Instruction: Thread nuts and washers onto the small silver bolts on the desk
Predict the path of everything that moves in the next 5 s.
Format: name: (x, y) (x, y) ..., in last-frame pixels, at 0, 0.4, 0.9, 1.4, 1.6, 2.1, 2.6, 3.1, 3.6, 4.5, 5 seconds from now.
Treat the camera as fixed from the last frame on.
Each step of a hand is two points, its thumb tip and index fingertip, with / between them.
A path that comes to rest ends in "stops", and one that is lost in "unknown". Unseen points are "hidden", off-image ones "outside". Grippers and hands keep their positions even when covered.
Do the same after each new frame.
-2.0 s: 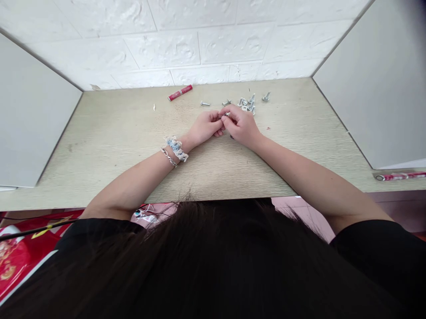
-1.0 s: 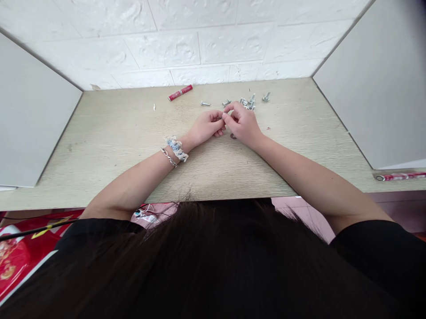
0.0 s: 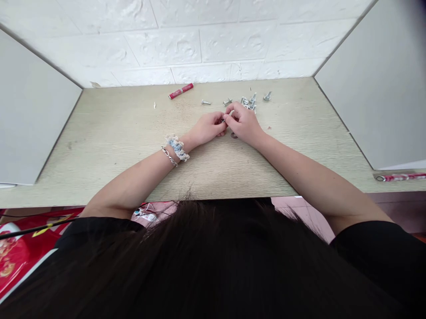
right hand: (221, 116)/(225, 117) (223, 117)/(225, 117) (222, 118)/(226, 117) (223, 118)/(225, 117) (223, 118)/(225, 118) (219, 115)/(227, 119) (219, 112)/(235, 123) (218, 109)/(230, 129) (222, 116)/(221, 117) (222, 114)/(228, 119) (221, 119)/(222, 123)

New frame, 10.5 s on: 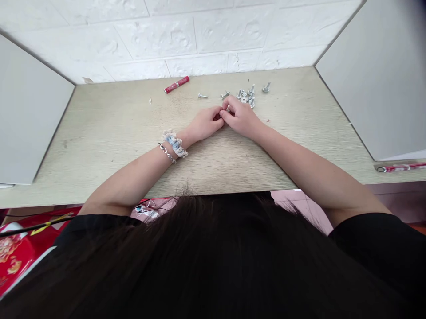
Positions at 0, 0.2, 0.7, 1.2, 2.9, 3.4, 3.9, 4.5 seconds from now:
right hand: (219, 115)/(223, 114) (218, 115)/(223, 113) (219, 115)/(221, 114) (222, 114)/(219, 113) (222, 112)/(217, 109) (215, 109)/(222, 117) (215, 106)/(223, 125) (219, 116)/(218, 117)

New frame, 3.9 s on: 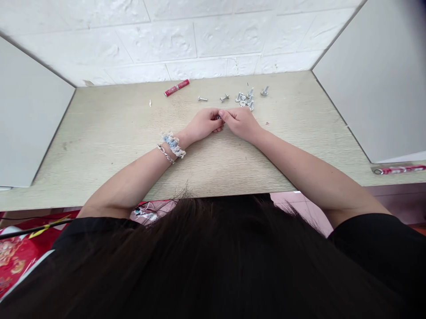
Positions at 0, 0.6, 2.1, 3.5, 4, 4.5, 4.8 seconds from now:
right hand: (215, 108)/(222, 127) (219, 118)/(218, 119) (219, 118)/(216, 118) (218, 113)/(216, 110) (216, 112)/(222, 115) (214, 115)/(225, 125) (216, 114)/(220, 119)

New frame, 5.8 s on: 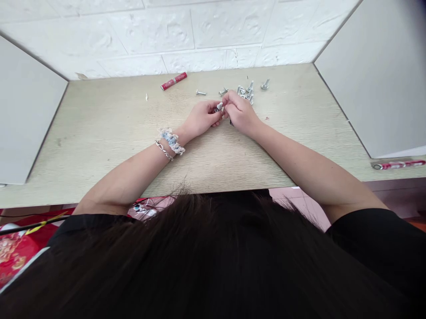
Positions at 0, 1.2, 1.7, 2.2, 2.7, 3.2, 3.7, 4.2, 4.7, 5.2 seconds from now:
left hand: (224, 113)/(224, 117) (222, 117)/(226, 116) (222, 115)/(223, 114) (222, 116)/(224, 114) (223, 116)/(223, 116) (225, 114)/(224, 115) (224, 116)/(223, 115) (220, 114)/(225, 108) stops
right hand: (222, 104)/(222, 109) (219, 99)/(224, 106) (216, 96)/(224, 109) (218, 93)/(227, 110) (217, 92)/(225, 108) (216, 102)/(220, 108) (218, 110)/(216, 109) (216, 107)/(216, 105) (219, 98)/(218, 106) (219, 111)/(218, 103)

